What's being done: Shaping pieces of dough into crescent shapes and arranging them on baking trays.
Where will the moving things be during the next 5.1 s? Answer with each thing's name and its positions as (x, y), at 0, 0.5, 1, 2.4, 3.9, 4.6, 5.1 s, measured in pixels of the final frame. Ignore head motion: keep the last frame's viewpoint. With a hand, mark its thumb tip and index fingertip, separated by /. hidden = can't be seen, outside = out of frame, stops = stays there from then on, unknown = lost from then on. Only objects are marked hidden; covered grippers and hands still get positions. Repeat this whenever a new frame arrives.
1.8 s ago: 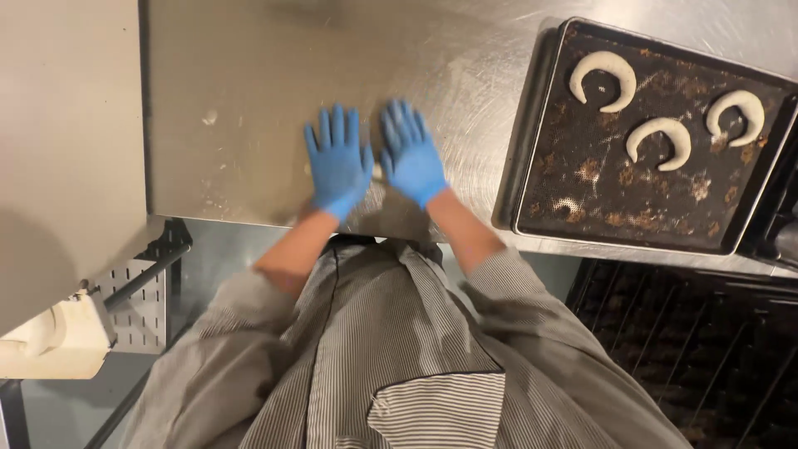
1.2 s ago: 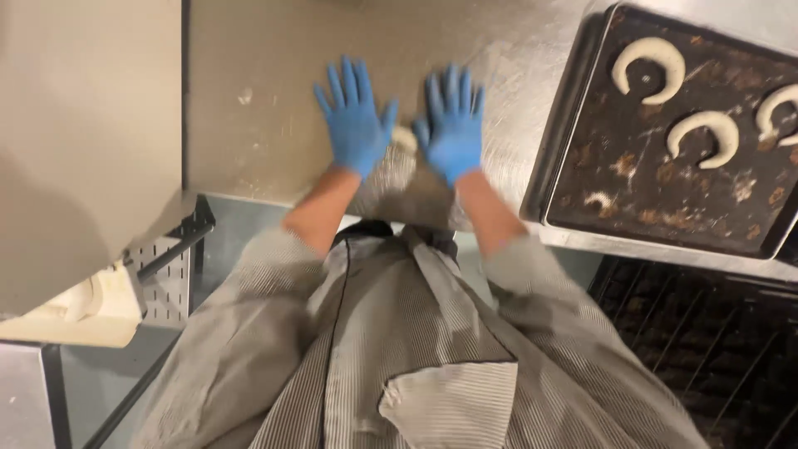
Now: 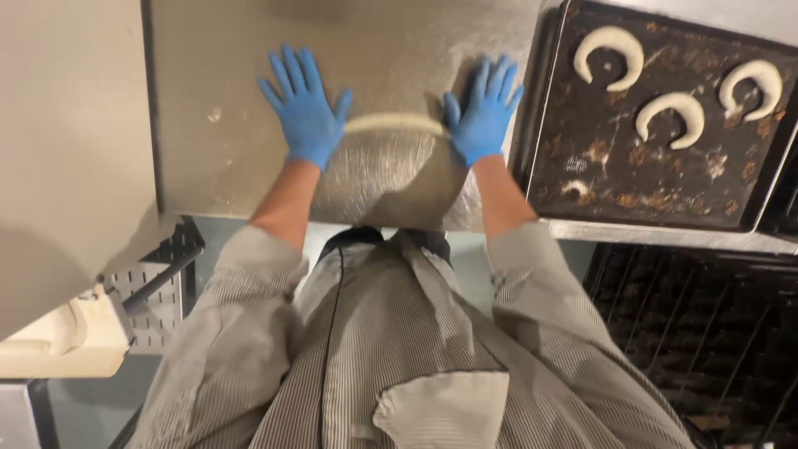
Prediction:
seeded dough piece: (394, 121) (387, 191) (386, 180) (638, 155) (646, 162) (611, 178) (611, 178)
left hand: (357, 112)/(312, 70) (348, 195)/(324, 149) (335, 203)/(309, 163) (597, 163)/(602, 157) (626, 181)/(640, 155) (580, 203)/(579, 174) (425, 253)/(408, 236)
right hand: (444, 107)/(492, 71) (432, 201)/(459, 159) (443, 197)/(463, 159) (658, 184)/(659, 173) (652, 191)/(667, 169) (672, 158)/(687, 145) (477, 196)/(474, 189)

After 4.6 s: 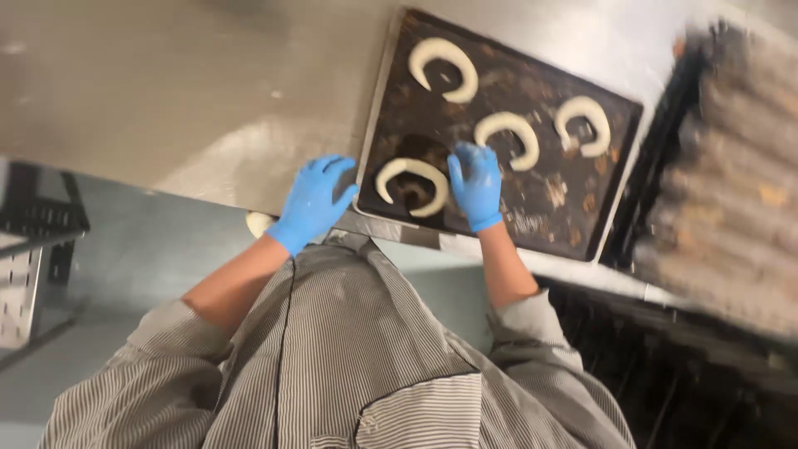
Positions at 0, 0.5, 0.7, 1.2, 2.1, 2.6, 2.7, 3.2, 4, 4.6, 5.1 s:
seeded dough piece: hidden hidden hidden hidden hidden hidden hidden outside outside (172, 142) (186, 206)
bunch of dough logs: hidden hidden hidden hidden outside outside outside outside (172, 65) (159, 24) (159, 24)
left hand: (355, 190)/(350, 161) (200, 229)/(183, 209) (113, 287)/(97, 272) outside outside outside outside outside outside (108, 99)/(102, 76) (170, 234)/(176, 200)
right hand: (449, 160)/(458, 148) (271, 181)/(269, 174) (213, 224)/(211, 216) (14, 266)/(25, 257) outside unknown

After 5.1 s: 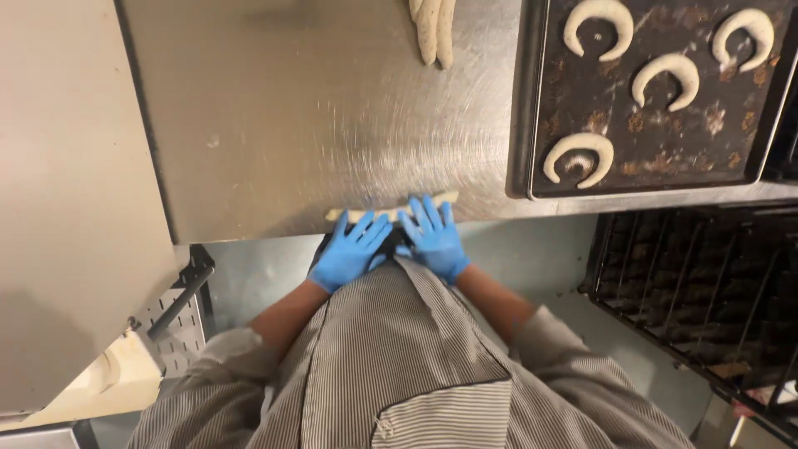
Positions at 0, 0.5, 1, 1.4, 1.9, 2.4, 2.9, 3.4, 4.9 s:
seeded dough piece: (391, 213) (390, 172) (390, 140) (384, 226) (383, 167) (383, 144) (373, 164) (376, 226) (603, 238)
left hand: (384, 244)/(383, 210) (369, 169)/(345, 125) (349, 114)/(305, 74) (347, 254)/(331, 213) (349, 178)/(343, 143) (344, 129)/(305, 92) (327, 147)/(278, 112) (334, 237)/(300, 198) (612, 257)/(602, 239)
right hand: (397, 242)/(399, 201) (406, 155)/(436, 115) (432, 108)/(476, 70) (420, 248)/(435, 206) (359, 193)/(361, 155) (416, 130)/(445, 88) (420, 150)/(453, 106) (429, 238)/(458, 193) (645, 261)/(649, 246)

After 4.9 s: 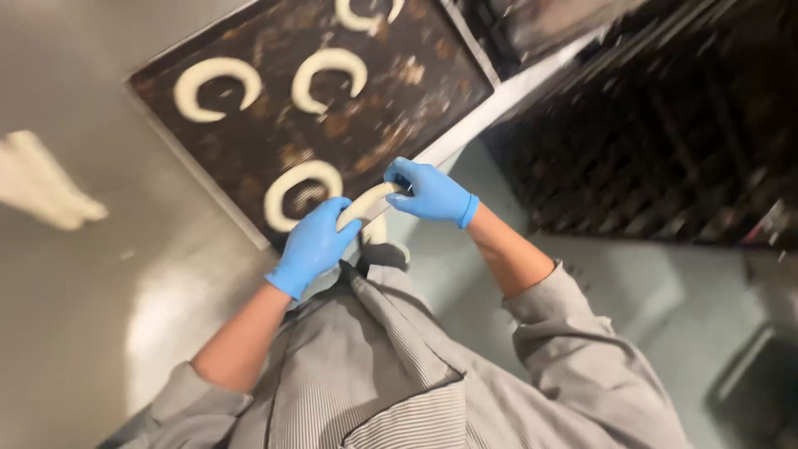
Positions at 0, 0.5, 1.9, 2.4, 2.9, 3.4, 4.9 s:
seeded dough piece: (297, 173) (297, 173) (297, 173) (297, 173) (251, 206) (187, 112) outside
seeded dough piece: (368, 200) (455, 71) (461, 69) (453, 86) (419, 113) (426, 100) outside
stained perforated baking tray: (318, 106) (318, 106) (318, 106) (334, 111) (303, 140) (281, 94) outside
left hand: (358, 223)/(349, 208) (452, 87)/(439, 87) (471, 94)/(462, 60) (413, 173)/(389, 158) (219, 262)/(211, 253) (114, 203)/(97, 154) outside
right hand: (391, 204)/(389, 185) (480, 78)/(482, 64) (489, 79)/(481, 53) (522, 86)/(534, 74) (494, 124)/(492, 126) (491, 145)/(492, 150) outside

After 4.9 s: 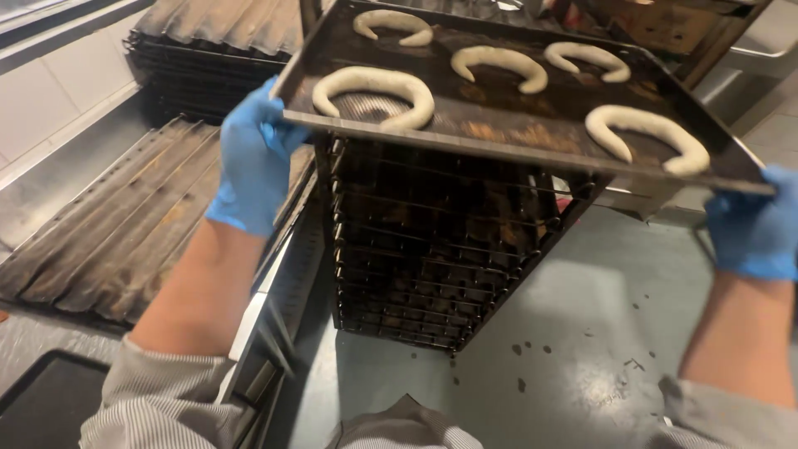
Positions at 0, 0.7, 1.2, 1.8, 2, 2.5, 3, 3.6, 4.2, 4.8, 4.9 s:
stained perforated baking tray: (505, 90) outside hidden hidden hidden hidden hidden hidden hidden hidden hidden
left hand: (276, 104)/(296, 75) (357, 153)/(366, 149) outside outside outside outside outside outside outside outside outside
right hand: (771, 181)/(752, 172) (539, 66)/outside unknown

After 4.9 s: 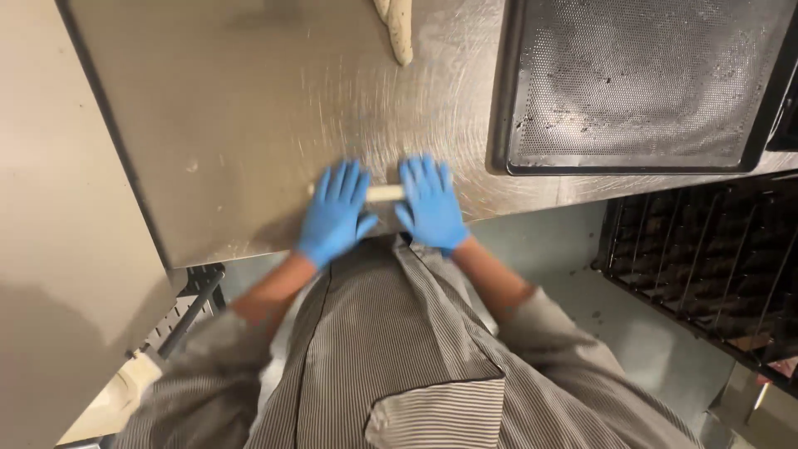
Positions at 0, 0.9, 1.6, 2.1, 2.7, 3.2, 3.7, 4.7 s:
seeded dough piece: (385, 192) (394, 168) (388, 142) (382, 218) (400, 118) (587, 81) outside outside
left hand: (376, 214)/(365, 168) (361, 174)/(324, 130) (319, 131)/(258, 90) (334, 241)/(306, 200) (360, 150)/(352, 119) (482, 106)/(482, 103) outside (546, 1)/(541, 2)
right hand: (396, 200)/(405, 159) (423, 177)/(451, 127) (429, 126)/(473, 78) (436, 229)/(460, 184) (409, 131)/(418, 96) (514, 119)/(522, 108) outside (600, 23)/(598, 11)

